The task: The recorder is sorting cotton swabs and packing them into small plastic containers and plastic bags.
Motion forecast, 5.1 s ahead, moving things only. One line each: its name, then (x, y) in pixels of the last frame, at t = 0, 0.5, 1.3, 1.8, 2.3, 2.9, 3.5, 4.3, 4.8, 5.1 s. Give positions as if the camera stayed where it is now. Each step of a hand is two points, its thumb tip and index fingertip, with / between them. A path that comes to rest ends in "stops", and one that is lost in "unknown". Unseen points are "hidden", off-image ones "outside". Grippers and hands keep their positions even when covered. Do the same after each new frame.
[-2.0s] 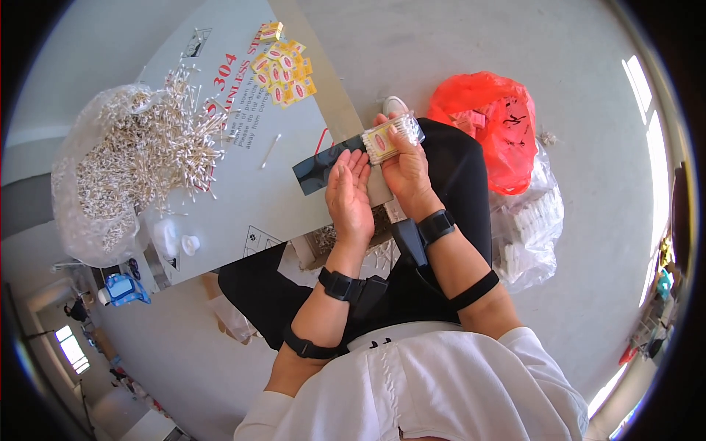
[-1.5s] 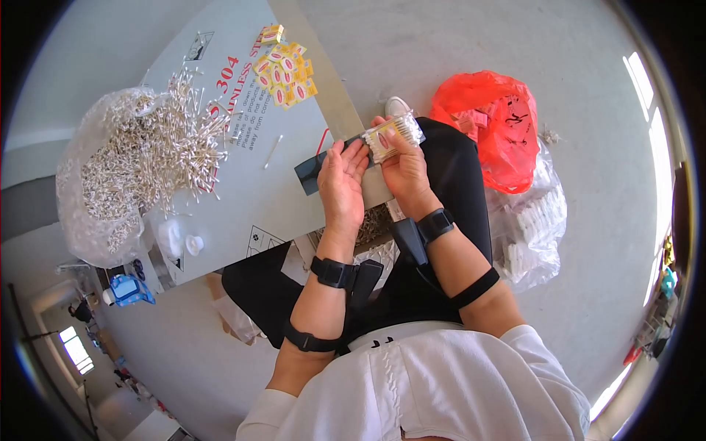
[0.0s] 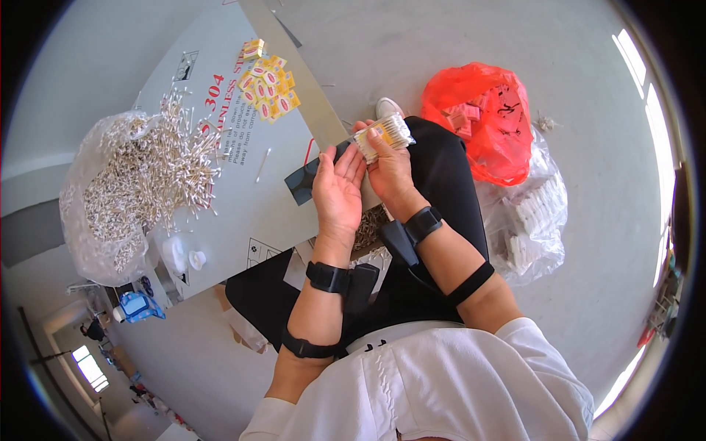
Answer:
clear zip bag of cotton swabs with yellow label: (383, 138) (397, 142) (324, 206) (325, 203) (326, 201) (314, 203) (307, 205) (301, 201) (302, 203) (309, 210)
left hand: (319, 151)/(335, 143) (358, 169)/(360, 141) (310, 206)/(303, 208) (327, 199)/(322, 194) (329, 191)/(328, 187) (304, 205)/(297, 198) (304, 213)/(297, 214) (293, 207)/(291, 197) (297, 205)/(290, 208) (296, 206)/(290, 211)
right hand: (371, 128)/(372, 120) (396, 124)/(387, 125) (334, 196)/(341, 192) (329, 192)/(333, 194) (328, 191)/(332, 194) (327, 197)/(323, 189) (326, 204)/(321, 203) (317, 201)/(299, 195) (314, 202)/(312, 197) (314, 197)/(317, 192)

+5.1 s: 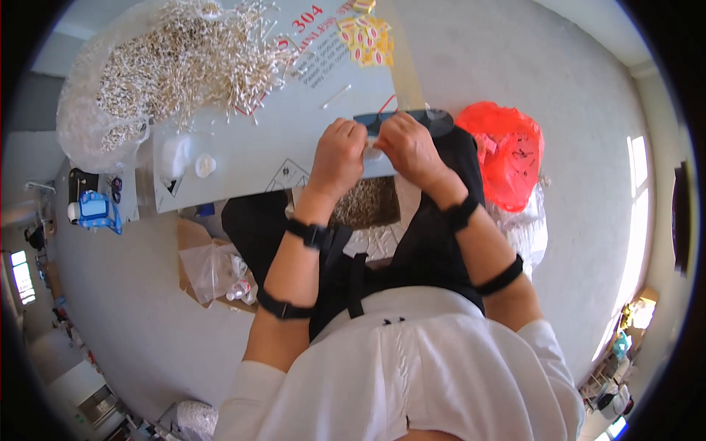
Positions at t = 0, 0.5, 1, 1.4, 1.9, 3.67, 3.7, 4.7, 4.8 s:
clear zip bag of cotton swabs with yellow label: (372, 151) (370, 155) (364, 152) (365, 144) (366, 141) (367, 134) (368, 134) (363, 131) (363, 132)
left hand: (360, 143)/(357, 144) (364, 154)/(362, 148) (359, 151)/(353, 146) (355, 142)/(348, 143) (364, 136)/(355, 137) (348, 136)/(348, 131) (352, 134)/(351, 131) (358, 126)/(353, 127) (360, 126)/(355, 125)
right hand: (379, 143)/(388, 138) (371, 155)/(375, 150) (372, 149)/(375, 144) (372, 137)/(378, 137) (367, 138)/(377, 136) (380, 130)/(382, 127) (379, 130)/(381, 127) (366, 127)/(369, 123) (366, 128)/(369, 124)

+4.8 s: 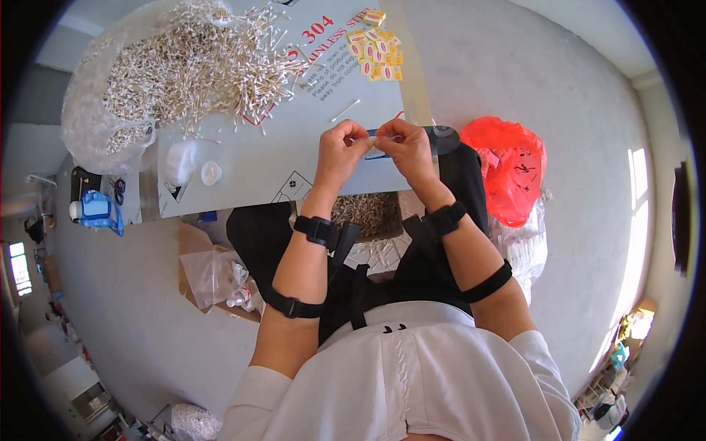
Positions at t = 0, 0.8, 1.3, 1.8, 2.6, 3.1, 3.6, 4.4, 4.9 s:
clear zip bag of cotton swabs with yellow label: (373, 144) (376, 148) (371, 149) (376, 154) (371, 175) (370, 181) (373, 177) (391, 165) (367, 164)
left hand: (370, 138)/(366, 138) (369, 143)/(369, 141) (353, 151)/(353, 146) (358, 154)/(356, 149) (361, 167)/(357, 167) (362, 165)/(360, 165) (352, 164)/(348, 165) (330, 165)/(329, 160) (368, 160)/(371, 147)
right hand: (376, 141)/(379, 137) (380, 143)/(384, 141) (379, 145)/(384, 140) (389, 153)/(397, 149) (384, 171)/(391, 163) (376, 170)/(381, 166) (403, 163)/(403, 156) (418, 152)/(419, 151) (401, 201)/(406, 176)

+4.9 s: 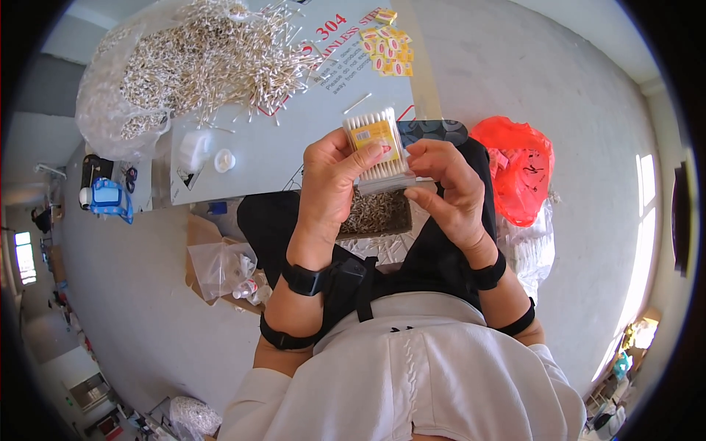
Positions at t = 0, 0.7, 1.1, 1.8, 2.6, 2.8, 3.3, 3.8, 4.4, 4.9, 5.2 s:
clear zip bag of cotton swabs with yellow label: (376, 148) (393, 172) (387, 169) (401, 158) (396, 168) (388, 161) (393, 162) (386, 160) (390, 166) (384, 171) (373, 161)
left hand: (377, 143)/(380, 133) (407, 186)/(395, 158) (412, 183)/(397, 155) (401, 172)/(387, 148) (403, 188)/(407, 157) (400, 179)/(392, 151) (400, 179)/(389, 156) (386, 154)/(378, 147) (413, 119)/(396, 90) (384, 119)/(367, 95) (367, 154)/(361, 157)
right hand: (409, 185)/(414, 160) (396, 185)/(400, 162) (392, 185)/(396, 159) (404, 174)/(410, 151) (407, 147)/(403, 135) (401, 177)/(402, 146) (401, 179)/(405, 157) (393, 158)/(396, 149) (406, 153)/(404, 151) (401, 156)/(400, 154) (380, 160)/(385, 155)

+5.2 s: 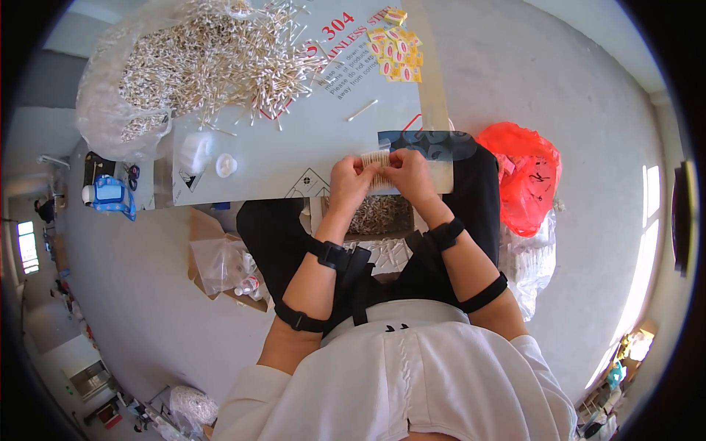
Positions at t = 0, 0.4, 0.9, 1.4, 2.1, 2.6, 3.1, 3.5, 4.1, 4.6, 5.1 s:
clear zip bag of cotton swabs with yellow label: (377, 169) (385, 176) (398, 294) (406, 271) (410, 234) (415, 238) (421, 227) (422, 222) (431, 228) (421, 216) (419, 212)
left hand: (372, 162)/(365, 164) (392, 190)/(376, 171) (407, 301)/(396, 292) (377, 287)/(357, 265) (413, 257)/(409, 230) (431, 256)/(421, 227) (435, 243)/(431, 217) (433, 236)/(435, 212) (422, 246)/(440, 217) (414, 227)/(430, 199) (414, 220)/(427, 195)
right hand: (384, 168)/(390, 163) (393, 191)/(394, 176) (416, 285)/(410, 278) (429, 283)/(424, 279) (407, 259)/(414, 236) (419, 242)/(426, 220) (423, 233)/(431, 210) (427, 230)/(434, 208) (450, 198)/(436, 197) (437, 223)/(429, 186) (435, 226)/(427, 186)

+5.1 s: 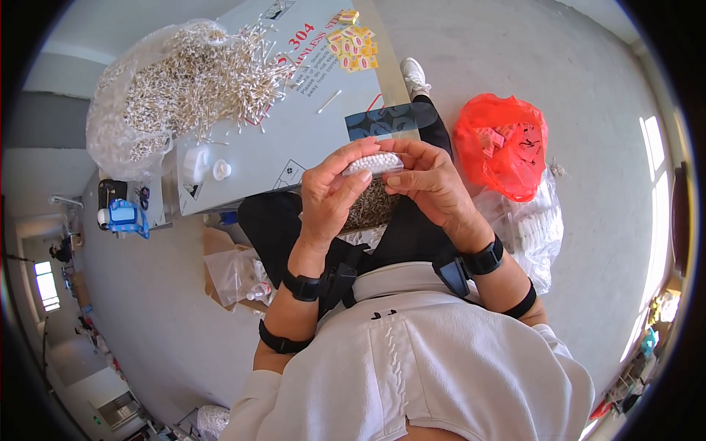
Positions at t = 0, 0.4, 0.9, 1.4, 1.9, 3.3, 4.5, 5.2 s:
clear zip bag of cotton swabs with yellow label: (373, 166) (369, 168) (370, 163) (375, 164) (415, 152) hidden hidden hidden
small empty clear zip bag: hidden hidden hidden hidden hidden (209, 162) (379, 175) (368, 163)
left hand: (367, 173)/(375, 148) (371, 166)/(372, 153) (369, 173)/(375, 148) (355, 159)/(372, 148) (379, 155)/(389, 145) (210, 166)/(206, 168) (232, 168)/(230, 168) (276, 151)/(277, 149)
right hand: (391, 177)/(379, 144) (386, 182)/(376, 147) (384, 180)/(376, 146) (393, 149)/(380, 152) (442, 148)/(437, 145) (394, 154)/(391, 153) (374, 163)/(368, 163) (364, 150)/(357, 146)

